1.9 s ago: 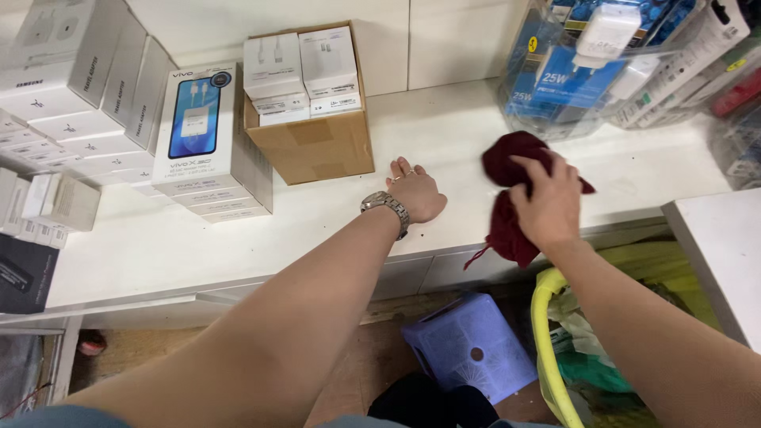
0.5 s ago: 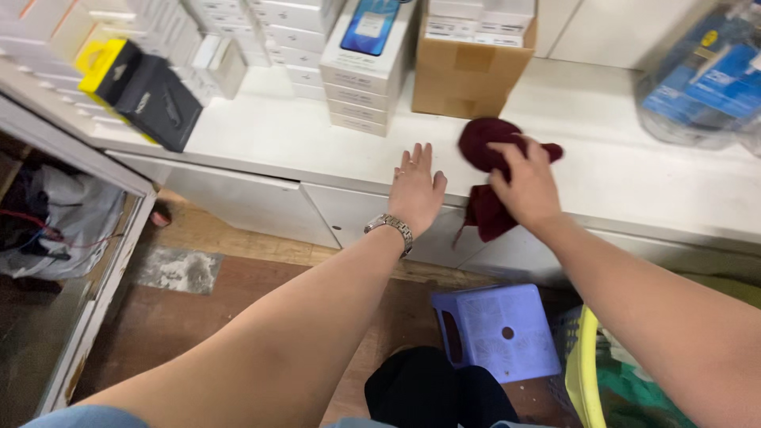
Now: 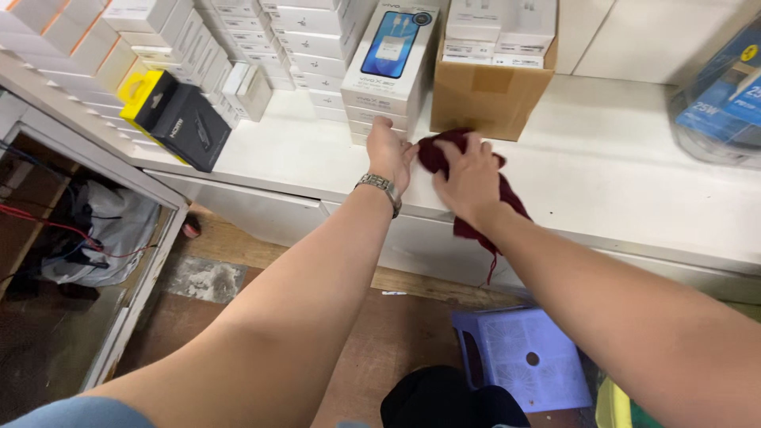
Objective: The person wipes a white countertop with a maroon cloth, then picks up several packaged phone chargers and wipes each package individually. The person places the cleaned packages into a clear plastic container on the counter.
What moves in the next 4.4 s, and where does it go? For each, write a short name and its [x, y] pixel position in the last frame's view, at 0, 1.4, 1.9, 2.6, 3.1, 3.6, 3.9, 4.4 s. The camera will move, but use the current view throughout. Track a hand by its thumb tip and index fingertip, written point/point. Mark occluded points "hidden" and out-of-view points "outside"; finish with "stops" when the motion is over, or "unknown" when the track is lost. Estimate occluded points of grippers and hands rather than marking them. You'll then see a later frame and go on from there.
maroon cloth: [473, 184] [487, 177] [506, 154] [551, 104] [489, 155] [428, 178] [387, 193] [331, 159]
left hand: [388, 117]/[395, 124] [438, 129]/[436, 134] [492, 131]/[481, 51] [490, 130]/[494, 46] [453, 145]/[453, 72] [373, 193]/[347, 176] [343, 186]/[312, 170] [338, 188]/[337, 184]
right hand: [438, 176]/[438, 144] [485, 187]/[485, 160] [518, 131]/[511, 115] [532, 90]/[545, 64] [475, 193]/[464, 169] [438, 177]/[431, 152] [374, 174]/[358, 152] [319, 164]/[297, 131]

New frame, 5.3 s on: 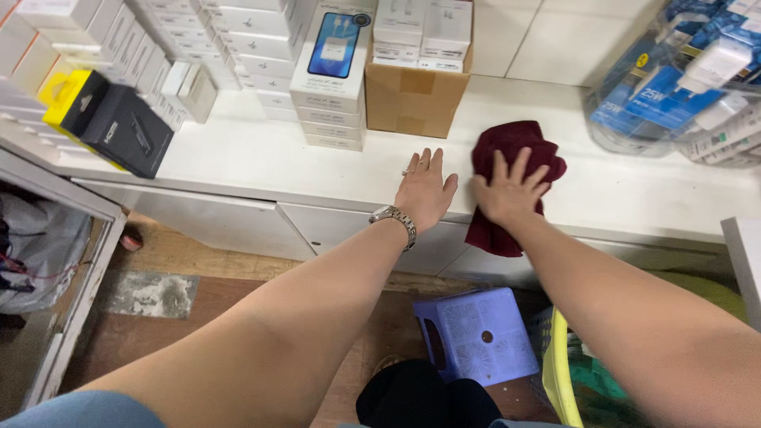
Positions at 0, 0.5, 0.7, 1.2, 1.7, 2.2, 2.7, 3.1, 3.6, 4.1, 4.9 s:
maroon cloth: [511, 178] [593, 189] [578, 180] [533, 125] [542, 149] [596, 261] [707, 330] outside outside outside outside
left hand: [456, 177]/[435, 148] [507, 170]/[490, 139] [501, 167]/[491, 128] [498, 173]/[483, 118] [503, 164]/[479, 124] [564, 243]/[558, 213] outside outside outside outside unknown
right hand: [474, 179]/[499, 151] [581, 175]/[606, 152] [547, 165]/[568, 149] [512, 95]/[525, 70] [521, 139]/[518, 117] [647, 246]/[647, 232] outside outside unknown

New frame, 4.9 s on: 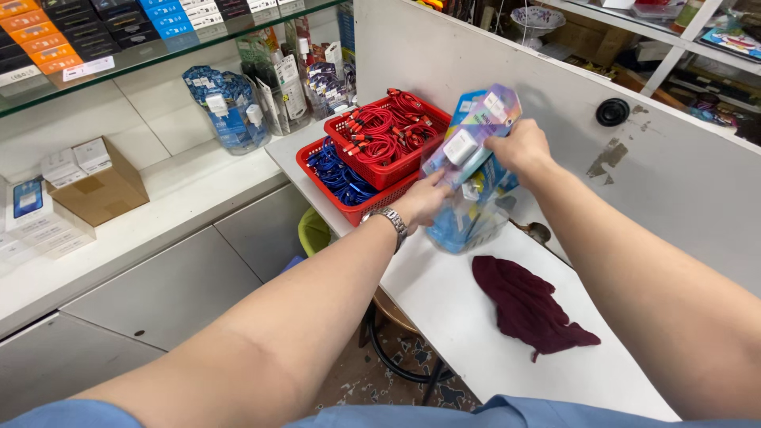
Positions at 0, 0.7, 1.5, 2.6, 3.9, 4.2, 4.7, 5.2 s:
clear plastic container: [470, 200] [502, 197] [502, 197] [489, 200] [550, 230] [540, 218] [551, 227] [533, 241]
bunch of purple and blue charger packages: [473, 143] [609, 251] [547, 270] [539, 328] stops
blue charger package with black back: hidden [521, 215] [521, 215] [493, 222] [584, 293] outside [711, 310] [647, 326]
blue and yellow charger package: hidden hidden [460, 216] [460, 230] [552, 304] [599, 301] [576, 281] [542, 278]
left hand: [454, 191]/[444, 167] [450, 209]/[502, 220] [483, 266]/[485, 281] [448, 207]/[436, 217] [464, 223]/[440, 179] [462, 215]/[425, 187] [447, 222]/[417, 204] [437, 230]/[392, 213]
right hand: [486, 143]/[498, 139] [636, 225]/[613, 218] [557, 311]/[590, 284] [505, 174]/[504, 183] [509, 272]/[524, 222] [617, 309]/[602, 258] [573, 273]/[574, 266] [566, 270]/[599, 253]

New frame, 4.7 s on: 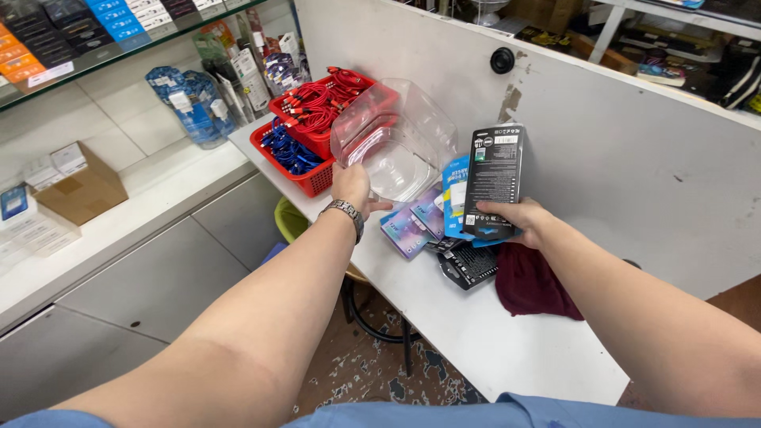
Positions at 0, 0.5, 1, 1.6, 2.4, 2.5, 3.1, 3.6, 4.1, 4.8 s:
maroon cloth: [533, 285] [533, 285] [529, 275] [461, 217] [304, 228] [295, 247] [327, 258] [313, 236] [280, 244] [324, 281]
clear plastic container: [392, 140] [379, 153] [380, 176] [349, 216] [275, 270] [272, 270] [242, 278] [207, 288] [251, 257] [252, 312]
blue charger package with black back: [493, 181] [464, 204] [451, 229] stops
blue and yellow charger package: [458, 200] [432, 202] [423, 213] stops
left hand: [361, 168]/[341, 159] [353, 176]/[320, 169] [352, 193]/[306, 181] [331, 220]/[293, 191] [294, 235]/[276, 183] [284, 235]/[262, 186] [274, 248]/[252, 201] [260, 231]/[244, 176] [270, 243]/[254, 192] [291, 281]/[263, 226]
right hand: [481, 205]/[489, 203] [481, 205]/[511, 189] [522, 266]/[534, 225] [512, 118]/[481, 125] [306, 234]/[305, 195] [304, 243]/[295, 216] [328, 229]/[315, 214] [302, 230]/[316, 242] [302, 200]/[286, 214] [315, 250]/[320, 262]

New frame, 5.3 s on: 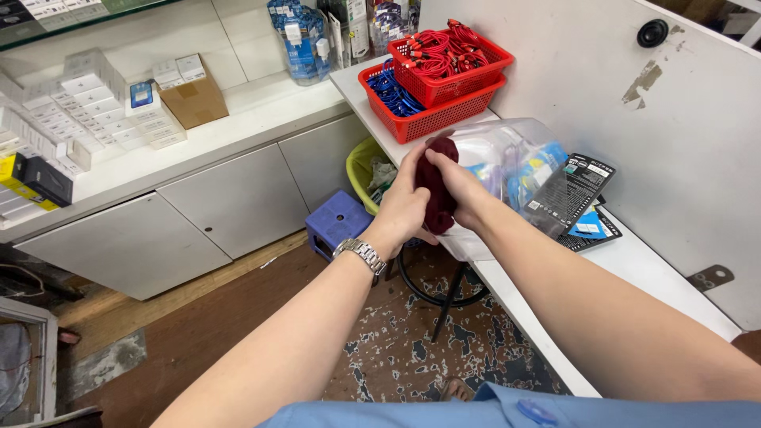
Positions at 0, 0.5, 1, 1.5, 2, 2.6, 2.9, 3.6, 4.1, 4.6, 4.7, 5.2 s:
maroon cloth: [438, 184] [439, 193] [463, 181] [481, 172] [632, 241] [581, 278] stops
clear plastic container: [497, 184] [498, 180] [508, 188] [478, 135] [475, 152] [464, 137] [461, 115] [451, 128] [455, 120] [479, 112] stops
left hand: [417, 195]/[417, 144] [424, 192]/[426, 145] [435, 196]/[437, 145] [432, 170]/[411, 131] [440, 163]/[407, 131] [418, 132]/[400, 107] [434, 122]/[413, 92] [402, 130]/[404, 133] [398, 119]/[388, 123] [440, 114]/[428, 127] [444, 110]/[431, 124] [454, 165]/[457, 180]
right hand: [426, 156]/[410, 171] [425, 165]/[416, 177] [437, 198]/[444, 175] [493, 142]/[477, 151] [664, 201]/[649, 219] [538, 121]/[529, 136] [509, 125]/[502, 109] [516, 105]/[505, 101] [526, 99]/[510, 94] [545, 93]/[531, 87] [544, 91]/[537, 84] [575, 114]/[571, 119]

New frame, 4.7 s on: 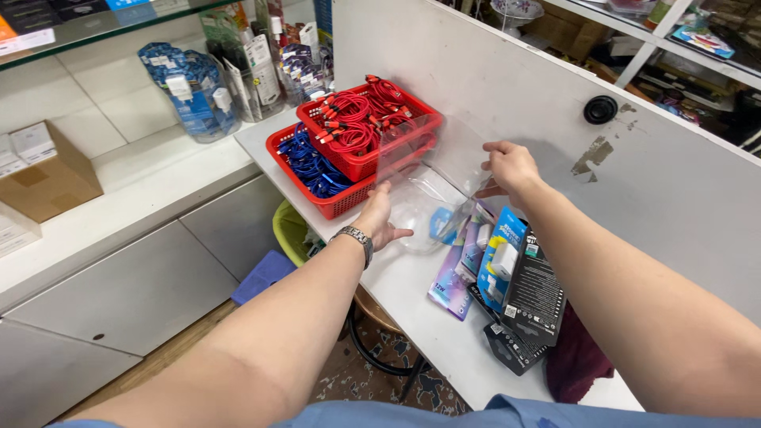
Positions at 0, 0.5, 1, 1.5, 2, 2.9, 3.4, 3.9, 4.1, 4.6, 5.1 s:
maroon cloth: [575, 360] [575, 360] [575, 360] [599, 357] [607, 304] [663, 370] outside stops
blue charger package with black back: [535, 291] [535, 291] [554, 282] [585, 308] [522, 323] [516, 293] [528, 287] [531, 273] [531, 275] [526, 285] [550, 332]
left hand: [387, 181]/[373, 192] [406, 237]/[411, 249] [536, 261]/[528, 262] [560, 258]/[591, 284] [528, 293]/[530, 278] [513, 249]/[516, 242] [519, 249]/[510, 237] [530, 250]/[514, 226] [536, 255]/[519, 229] [521, 216]/[480, 192] [526, 232]/[529, 219]
right hand: [496, 158]/[485, 146] [531, 178]/[524, 179] [554, 280]/[561, 267] [575, 328]/[612, 296] [536, 255]/[562, 216] [616, 271]/[609, 259] [553, 312]/[539, 312] [553, 314]/[536, 307] [548, 315]/[532, 304] [538, 316]/[534, 274] [552, 250]/[544, 233]

